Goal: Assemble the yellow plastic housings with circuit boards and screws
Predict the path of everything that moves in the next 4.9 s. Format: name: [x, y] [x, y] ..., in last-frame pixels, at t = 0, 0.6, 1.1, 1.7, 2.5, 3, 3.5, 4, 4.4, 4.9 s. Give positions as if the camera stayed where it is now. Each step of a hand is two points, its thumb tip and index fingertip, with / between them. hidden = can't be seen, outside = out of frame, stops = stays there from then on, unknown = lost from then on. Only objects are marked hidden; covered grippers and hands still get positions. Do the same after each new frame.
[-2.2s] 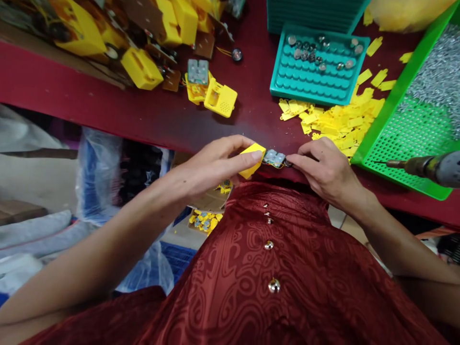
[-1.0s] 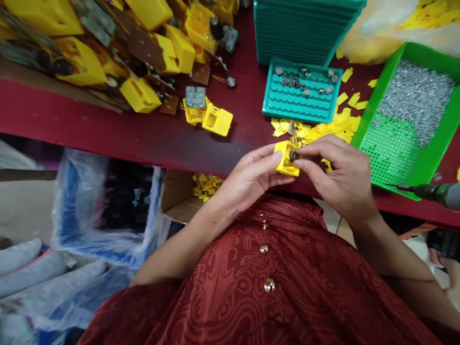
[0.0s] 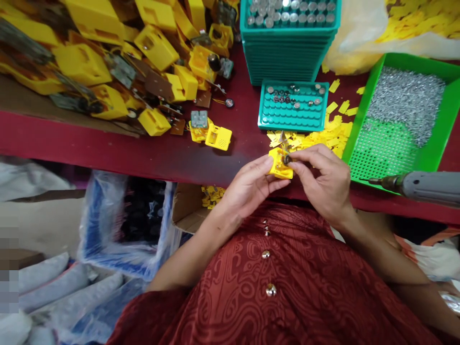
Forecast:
yellow plastic housing: [280, 163] [279, 164] [279, 165] [282, 167] [279, 181] [269, 176] [262, 169] [258, 173] [255, 174] [260, 174]
circuit board with grey button pad: [283, 141] [281, 145] [282, 145] [290, 144] [290, 164] [286, 157] [281, 155] [279, 161] [272, 160] [284, 153]
small round black buzzer: [286, 159] [284, 161] [284, 161] [286, 163] hidden hidden hidden hidden hidden [267, 178]
left hand: [280, 156]/[281, 156] [278, 157]/[281, 157] [279, 158]/[280, 157] [283, 160]/[286, 159] [299, 170]/[290, 178] [288, 173]/[284, 164] [277, 180]/[275, 154] [272, 184]/[272, 162] [277, 177]/[271, 159] [266, 179]/[274, 159]
right hand: [291, 161]/[284, 159] [291, 163]/[280, 164] [290, 162]/[284, 162] [293, 164]/[288, 168] [292, 190]/[286, 188] [299, 185]/[279, 178] [297, 183]/[270, 180] unknown

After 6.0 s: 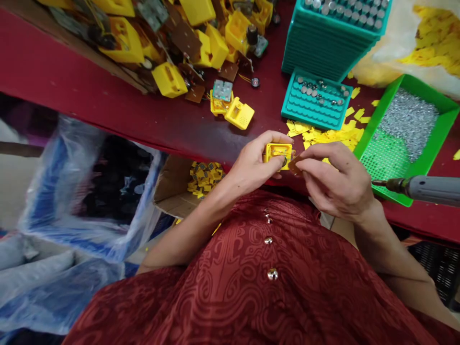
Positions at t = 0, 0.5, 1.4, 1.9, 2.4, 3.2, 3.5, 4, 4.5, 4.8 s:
yellow plastic housing: [278, 155] [280, 158] [277, 155] [285, 157] [284, 160] [288, 158] [287, 162] [287, 163] [293, 164] [293, 162]
circuit board with grey button pad: [296, 161] [305, 159] [272, 175] [291, 161] [289, 161] [293, 158] [292, 163] [292, 164] [297, 167] [297, 165]
left hand: [290, 160]/[290, 145] [292, 161]/[296, 149] [286, 158]/[288, 145] [290, 163]/[293, 145] [295, 174]/[295, 145] [294, 165]/[296, 144] [295, 172]/[298, 149] [300, 179]/[297, 152] [305, 180]/[304, 153] [302, 177]/[302, 148]
right hand: [305, 171]/[292, 169] [312, 165]/[303, 151] [280, 183]/[272, 181] [300, 163]/[290, 164] [296, 160]/[289, 159] [299, 161]/[298, 156] [299, 163]/[297, 161] [300, 164]/[299, 163] [307, 165]/[302, 169] [308, 163]/[303, 165]

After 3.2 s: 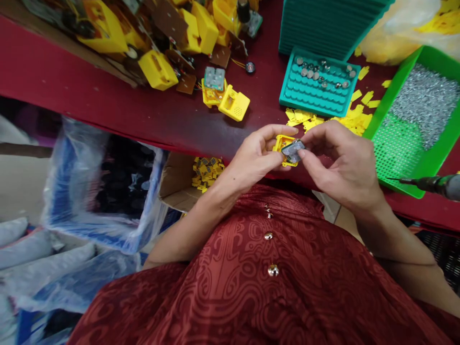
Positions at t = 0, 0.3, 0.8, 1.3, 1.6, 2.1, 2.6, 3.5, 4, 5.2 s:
yellow plastic housing: [287, 150] [286, 155] [286, 156] [292, 157] [292, 154] [294, 151] [297, 153] [309, 147] [331, 154] [346, 149]
circuit board with grey button pad: [293, 150] [291, 155] [291, 156] [297, 160] [296, 158] [298, 155] [298, 153] [309, 147] [331, 154] [346, 149]
grey electric screwdriver: [443, 187] [443, 187] [443, 187] [443, 187] [443, 187] [443, 187] [443, 187] [443, 187] outside outside
left hand: [293, 158]/[296, 135] [294, 165]/[297, 140] [300, 173]/[297, 143] [305, 174]/[304, 144] [302, 171]/[303, 139] [309, 166]/[307, 133] [310, 153]/[307, 134] [319, 145]/[315, 129] [352, 158]/[336, 135] [373, 149]/[347, 135]
right hand: [299, 153]/[298, 148] [299, 155]/[297, 153] [300, 156]/[299, 156] [307, 158]/[302, 162] [308, 155]/[303, 158] [311, 151]/[301, 157] [310, 148]/[296, 147] [329, 168]/[324, 158] outside outside

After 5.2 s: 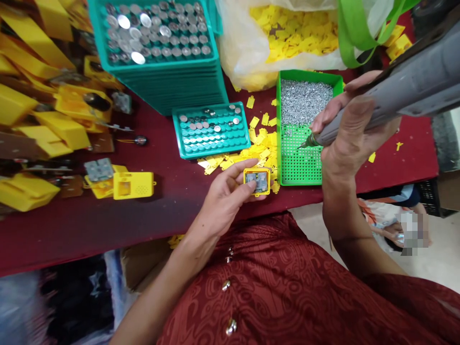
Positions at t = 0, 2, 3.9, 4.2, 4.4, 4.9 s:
yellow plastic housing: [257, 181] [262, 199] [203, 198] [203, 194] [189, 206] [174, 204]
circuit board with grey button pad: [257, 181] [262, 199] hidden hidden hidden hidden
grey electric screwdriver: [392, 96] [340, 181] hidden hidden [319, 203] [319, 203]
left hand: [270, 180]/[259, 161] [270, 205]/[271, 182] [191, 189]/[213, 184] [192, 186]/[207, 183] [185, 198]/[202, 188] [169, 209]/[187, 178]
right hand: [354, 97]/[346, 91] [334, 131]/[313, 191] unknown

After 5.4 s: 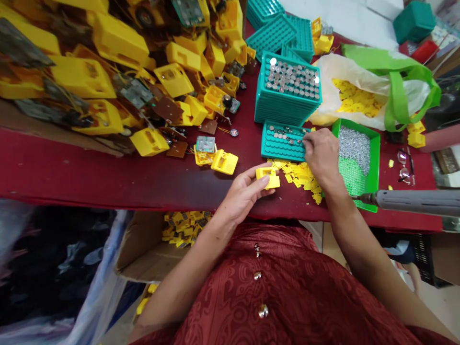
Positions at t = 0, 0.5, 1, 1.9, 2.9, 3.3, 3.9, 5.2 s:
yellow plastic housing: [268, 177] [268, 178] [266, 178] [268, 177] [268, 176] [269, 177] [262, 176] [277, 182]
silver button cell battery: hidden hidden [289, 157] [282, 174] hidden hidden hidden hidden
left hand: [275, 176]/[275, 166] [274, 175]/[272, 167] [276, 180]/[266, 164] [277, 180]/[268, 164] [277, 181]/[272, 164] [271, 176]/[269, 165] [264, 172]/[262, 162] [284, 187]/[280, 170]
right hand: [305, 140]/[302, 142] [300, 142]/[294, 140] [289, 156]/[287, 158] [282, 177]/[277, 171] [274, 177]/[277, 171] [296, 151]/[298, 150] [288, 141]/[290, 142] [272, 181]/[286, 172]

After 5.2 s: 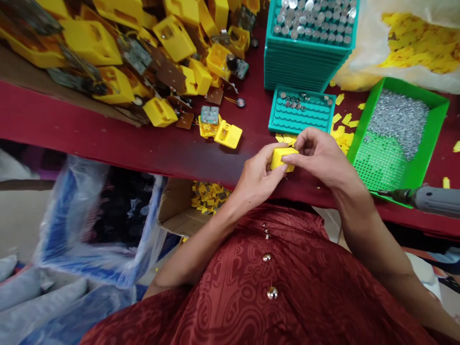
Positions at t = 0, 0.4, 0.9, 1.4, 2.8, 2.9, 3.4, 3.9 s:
silver button cell battery: hidden [275, 154] [278, 156] [281, 159] hidden hidden [282, 152] [287, 155]
left hand: [289, 165]/[289, 146] [285, 155]/[285, 144] [287, 158]/[285, 147] [294, 168]/[288, 150] [291, 157]/[290, 149] [291, 156]/[289, 149] [299, 163]/[290, 145] [305, 167]/[292, 145]
right hand: [277, 158]/[295, 149] [299, 142]/[307, 146] [294, 161]/[285, 164] [302, 158]/[296, 157] [296, 157]/[294, 157] [297, 156]/[296, 157] [293, 167]/[294, 157] [297, 167]/[295, 158]

